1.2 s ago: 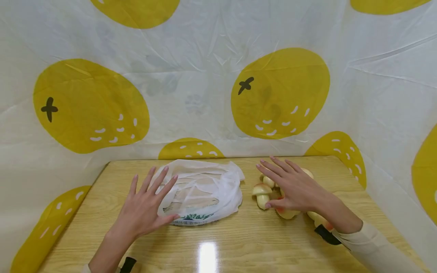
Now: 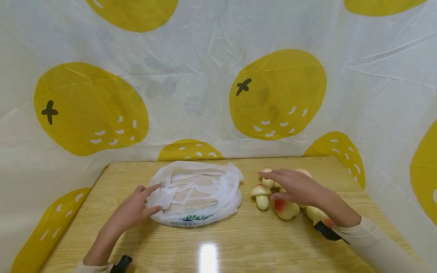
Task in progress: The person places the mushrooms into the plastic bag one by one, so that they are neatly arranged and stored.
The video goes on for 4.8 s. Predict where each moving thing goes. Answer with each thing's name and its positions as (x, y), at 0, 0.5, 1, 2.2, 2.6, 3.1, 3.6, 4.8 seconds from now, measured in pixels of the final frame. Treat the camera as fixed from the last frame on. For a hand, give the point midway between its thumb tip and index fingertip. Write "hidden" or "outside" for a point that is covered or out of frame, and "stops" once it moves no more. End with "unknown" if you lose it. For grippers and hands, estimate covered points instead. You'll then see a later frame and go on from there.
cream toy mushroom with red-tipped cap: (262, 196) (262, 196) (260, 199) (258, 200) (259, 200) (257, 197) (254, 193) (246, 177)
right hand: (270, 188) (270, 193) (263, 197) (261, 199) (261, 200) (258, 197) (253, 193) (249, 176)

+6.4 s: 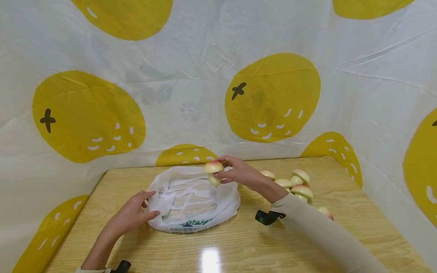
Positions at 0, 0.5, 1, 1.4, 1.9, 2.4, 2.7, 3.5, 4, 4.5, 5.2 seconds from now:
cream toy mushroom with red-tipped cap: (214, 171) (202, 169) (192, 172) (186, 176) (179, 179) (175, 182) (175, 183) (179, 183) stops
right hand: (217, 171) (205, 167) (195, 169) (189, 174) (182, 178) (178, 180) (179, 180) (192, 175) (203, 171) (220, 174) (246, 175)

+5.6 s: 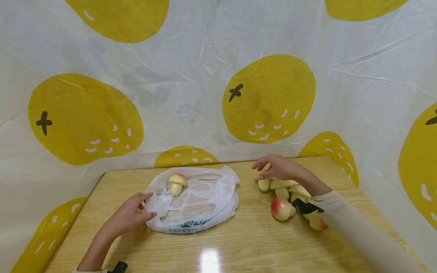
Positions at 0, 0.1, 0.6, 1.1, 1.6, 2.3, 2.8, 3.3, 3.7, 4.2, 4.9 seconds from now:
cream toy mushroom with red-tipped cap: (264, 182) (264, 182) (264, 182) (260, 180) (258, 180) (254, 181) (250, 176) (245, 174) (240, 173) (236, 171) (223, 171)
right hand: (260, 174) (263, 174) (267, 175) (263, 177) (260, 180) (254, 181) (251, 176) (245, 172) (242, 172) (237, 170) (224, 171)

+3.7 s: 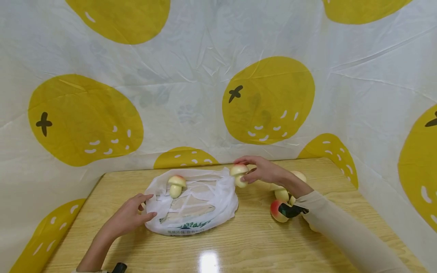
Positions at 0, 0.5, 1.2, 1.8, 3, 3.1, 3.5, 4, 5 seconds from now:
cream toy mushroom with red-tipped cap: (240, 174) (235, 172) (222, 172) (210, 174) (199, 180) (198, 180) (195, 182) stops
right hand: (242, 173) (236, 171) (224, 172) (211, 173) (200, 178) (199, 179) (197, 181) (194, 183) (197, 180)

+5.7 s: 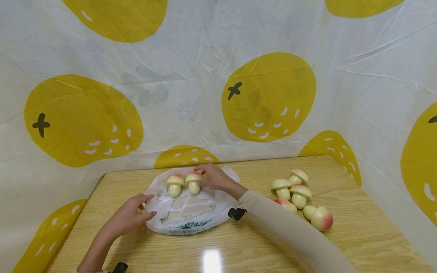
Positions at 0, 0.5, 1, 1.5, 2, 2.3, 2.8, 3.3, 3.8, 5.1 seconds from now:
right hand: (199, 178) (205, 177) (213, 172) (229, 169) (244, 167) (253, 167) (268, 167) (284, 169) (294, 171) (303, 179)

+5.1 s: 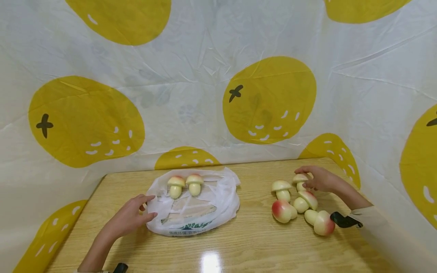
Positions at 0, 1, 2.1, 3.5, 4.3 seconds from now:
cream toy mushroom with red-tipped cap: (300, 182) (301, 178) (278, 163) (252, 163) (239, 167)
right hand: (303, 181) (303, 175) (281, 161) (254, 161) (240, 165)

